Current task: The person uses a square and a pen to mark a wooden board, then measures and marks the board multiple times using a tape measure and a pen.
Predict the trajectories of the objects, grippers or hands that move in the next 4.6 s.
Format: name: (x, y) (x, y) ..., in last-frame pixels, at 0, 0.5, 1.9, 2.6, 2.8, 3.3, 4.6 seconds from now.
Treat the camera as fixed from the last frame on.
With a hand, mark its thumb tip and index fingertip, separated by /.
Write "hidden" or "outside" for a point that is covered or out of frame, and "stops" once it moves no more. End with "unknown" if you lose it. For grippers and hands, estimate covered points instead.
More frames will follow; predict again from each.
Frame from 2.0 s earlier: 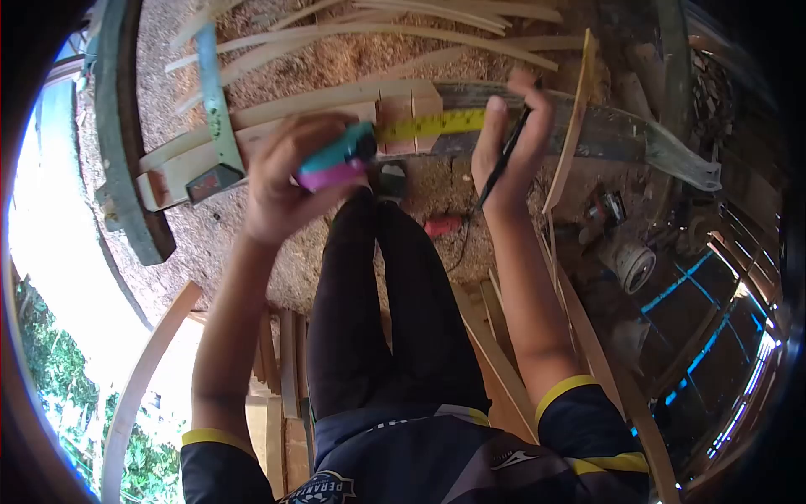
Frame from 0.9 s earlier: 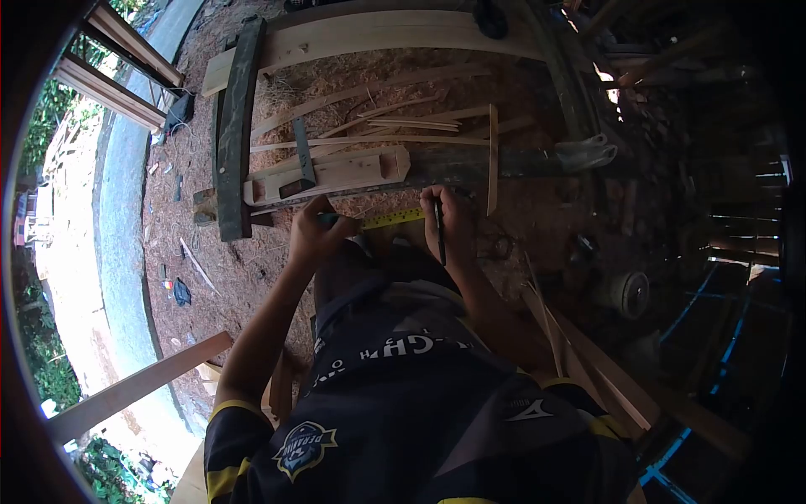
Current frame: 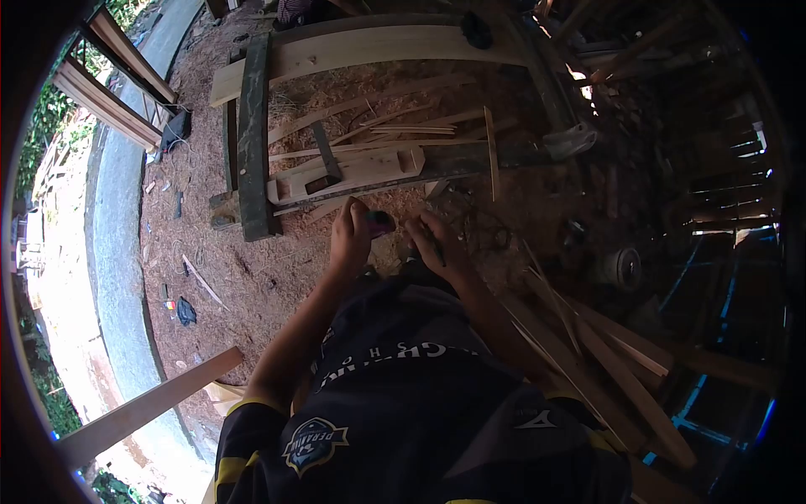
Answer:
teal tape measure: (380, 223) (432, 192) (447, 160) stops
black pen: (432, 241) hidden (442, 165) (423, 190) (422, 193) (468, 172) (412, 193)
metal try square: (327, 156) (327, 156) (383, 148) (397, 152) (396, 153) (350, 154) (347, 151)
thin wooden strip: (492, 152) (492, 152) (492, 152) (492, 152) (492, 152) (492, 152) (397, 162)
left hand: (359, 203)/(365, 212) (427, 174)/(432, 172) (391, 181)/(386, 165) (404, 185)/(403, 167) (404, 185)/(403, 166) (363, 182)/(365, 166) (401, 153)/(399, 135)
right hand: (412, 221)/(409, 223) (444, 184)/(443, 178) (438, 153)/(442, 145) (415, 182)/(415, 172) (409, 184)/(412, 176) (465, 162)/(468, 158) (405, 183)/(413, 175)

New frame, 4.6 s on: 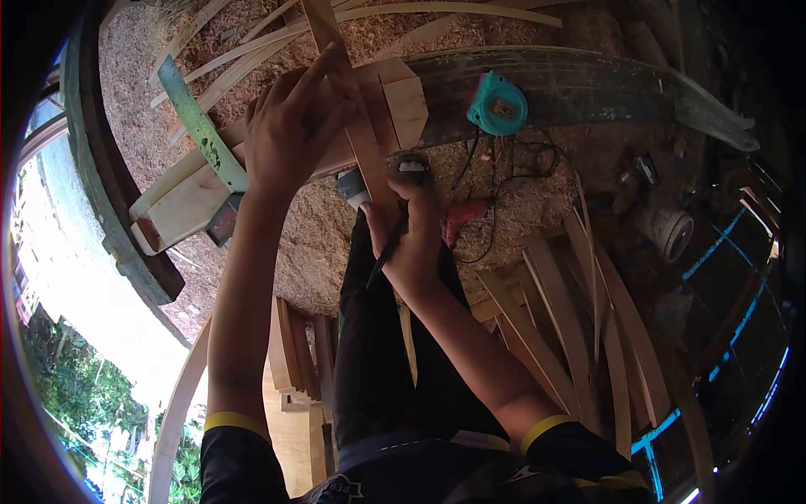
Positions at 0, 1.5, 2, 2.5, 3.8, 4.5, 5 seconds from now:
black pen: (388, 251) (553, 145) (546, 162) (574, 149) (421, 54) (472, 118) (500, 93)
metal try square: (205, 136) (205, 136) (205, 136) (205, 136) (205, 136) (207, 138) (232, 107)
thin wooden strip: (351, 101) (550, 71) (546, 66) (531, 64) stops
left hand: (349, 109)/(336, 52) (333, 88)/(324, 77) (323, 83)/(318, 84) (317, 88)/(312, 91) (311, 88)/(307, 91) (269, 207)/(211, 180) (262, 170)/(200, 112)
right hand: (370, 204)/(392, 178) (544, 119)/(562, 108) (529, 135)/(552, 125) (535, 83)/(527, 61) (356, 69)/(375, 72) (411, 103)/(416, 108) (428, 70)/(427, 80)

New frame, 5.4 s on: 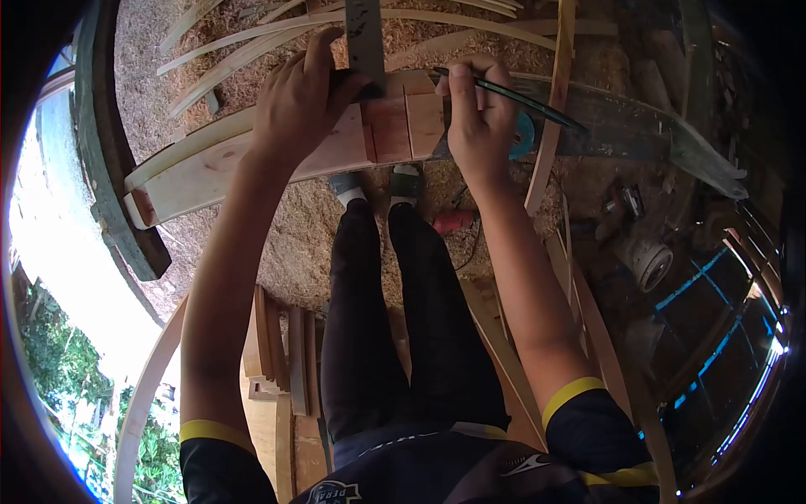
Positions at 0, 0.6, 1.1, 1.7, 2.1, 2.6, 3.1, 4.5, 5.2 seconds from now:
black pen: (511, 96) (473, 97) (470, 96) (483, 83) (447, 109) (485, 139) (389, 236) (397, 223) (389, 237)
metal try square: (364, 31) (355, 44) (360, 53) (350, 51) (305, 16) (364, 109) (366, 103) (388, 98) (338, 84)
left hand: (365, 76)/(341, 40) (357, 83)/(340, 70) (357, 86)/(344, 72) (362, 88)/(344, 71) (321, 71)/(302, 64) (303, 44)/(292, 26) (356, 70)/(360, 23) (392, 59)/(373, 12) outside
right hand: (452, 66)/(453, 73) (415, 69)/(418, 72) (409, 73)/(410, 72) (408, 75)/(416, 84) (419, 65)/(412, 62) (410, 119)/(409, 104) (367, 228)/(383, 181) (384, 204)/(399, 181) (368, 214)/(390, 177)

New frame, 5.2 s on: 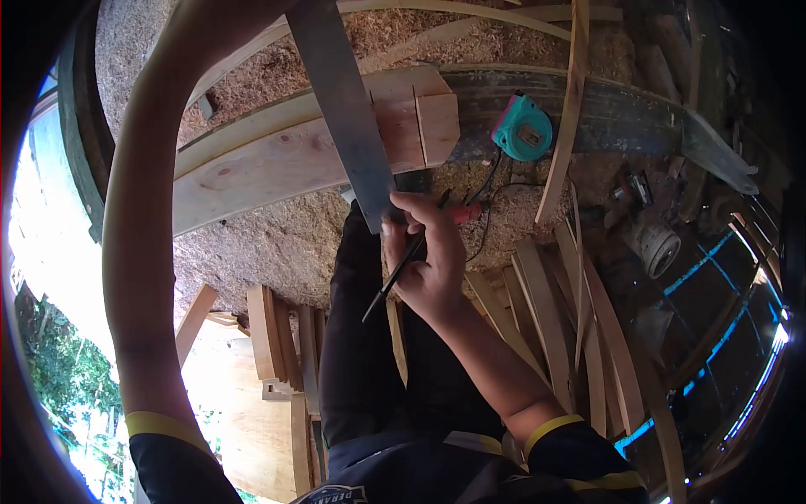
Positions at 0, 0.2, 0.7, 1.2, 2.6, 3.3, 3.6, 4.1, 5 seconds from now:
black pen: (405, 257) (430, 213) (410, 64) (404, 73) (420, 119) stops
metal try square: (339, 88) (351, 42) outside (354, 14) (360, 44) stops
left hand: outside outside outside (354, 24)/outside (358, 9)/outside stops
right hand: (382, 231)/(405, 193) (396, 147)/(410, 119) (349, 36)/(366, 33) (355, 43)/(367, 38) (395, 99)/(414, 60) stops

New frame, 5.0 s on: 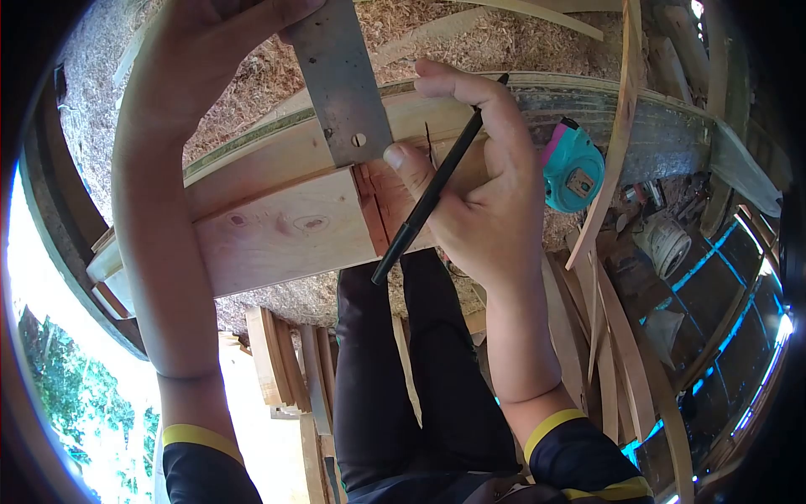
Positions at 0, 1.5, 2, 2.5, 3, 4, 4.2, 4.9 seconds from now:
black pen: (438, 181) (567, 182) (576, 147) (554, 150) (555, 154) (533, 176) (526, 181) (525, 188)
metal try square: (334, 57) (334, 54) (335, 55) (334, 59) (334, 56) outside stops
left hand: outside outside outside outside outside (311, 5)/outside stops
right hand: (396, 154)/(426, 90) (540, 112)/(497, 51) (416, 120)/(420, 106) (402, 122)/(415, 115) (404, 128)/(412, 114) (407, 127)/(422, 102) (402, 135)/(415, 105) (404, 137)/(411, 113)

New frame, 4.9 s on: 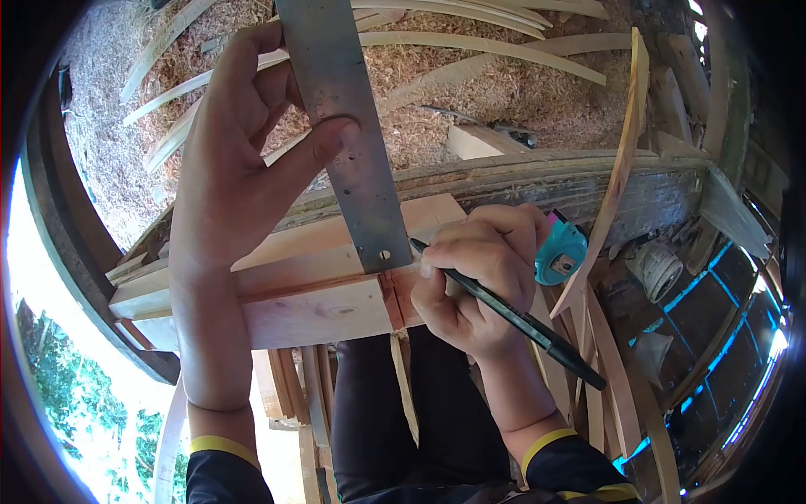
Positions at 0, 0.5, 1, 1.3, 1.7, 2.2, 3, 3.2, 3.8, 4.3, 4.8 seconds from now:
black pen: (508, 314) (512, 316) (514, 318) (516, 317) (516, 311) (515, 311) (511, 323) (515, 321) (610, 351) (498, 374) (460, 379)
metal try square: (339, 101) (343, 105) (342, 109) (348, 121) (348, 120) (348, 125) (351, 143) (351, 147) (278, 221) (367, 268) (339, 303)
left hand: (345, 129)/(310, 30) (338, 127)/(302, 38) (338, 125)/(303, 37) (341, 126)/(309, 33) (340, 126)/(306, 34) (345, 131)/(318, 45) (346, 131)/(319, 41) (346, 136)/(324, 45) (277, 244)/(207, 119) (385, 317)/(326, 249) (364, 327)/(312, 284)
right hand: (422, 258)/(430, 257) (426, 262)/(431, 266) (423, 270)/(437, 280) (423, 272)/(435, 282) (424, 264)/(434, 273) (428, 261)/(433, 270) (425, 275)/(430, 277) (423, 278)/(428, 280) (560, 319)/(579, 313) (459, 359)/(453, 349) (421, 357)/(429, 351)

